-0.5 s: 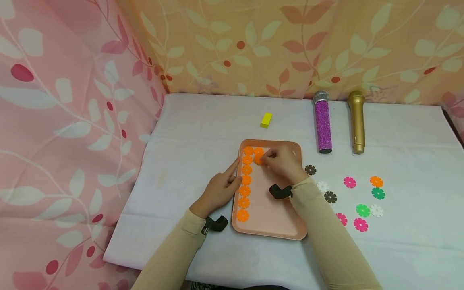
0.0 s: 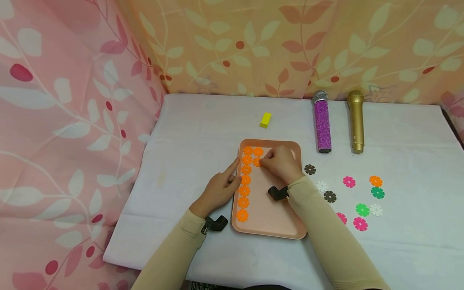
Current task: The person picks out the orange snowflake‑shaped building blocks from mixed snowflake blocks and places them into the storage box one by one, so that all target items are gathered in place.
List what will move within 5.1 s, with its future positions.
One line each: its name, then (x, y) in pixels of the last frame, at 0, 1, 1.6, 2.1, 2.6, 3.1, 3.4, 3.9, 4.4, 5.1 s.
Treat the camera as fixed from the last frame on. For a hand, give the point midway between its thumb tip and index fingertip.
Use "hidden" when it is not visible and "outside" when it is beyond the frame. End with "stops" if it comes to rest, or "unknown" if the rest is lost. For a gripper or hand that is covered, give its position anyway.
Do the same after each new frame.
orange snowflake block: (376, 181) (376, 181) (376, 181) (376, 181) (376, 181) (376, 181) (375, 181) (375, 180) (373, 179) (355, 174)
right hand: (262, 164) (262, 162) (278, 163) (299, 165) (330, 168) (358, 173) (371, 177) (379, 182) (378, 183) (357, 177)

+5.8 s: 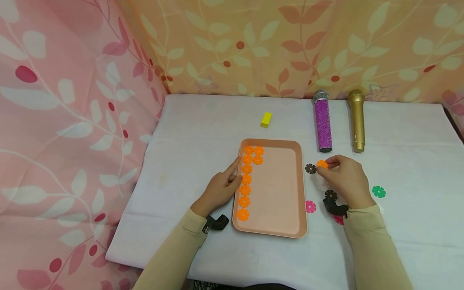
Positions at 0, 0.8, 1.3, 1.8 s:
orange snowflake block: (323, 165) (292, 154) (265, 163) (257, 169)
right hand: (322, 167) (293, 156) (265, 166) (257, 171)

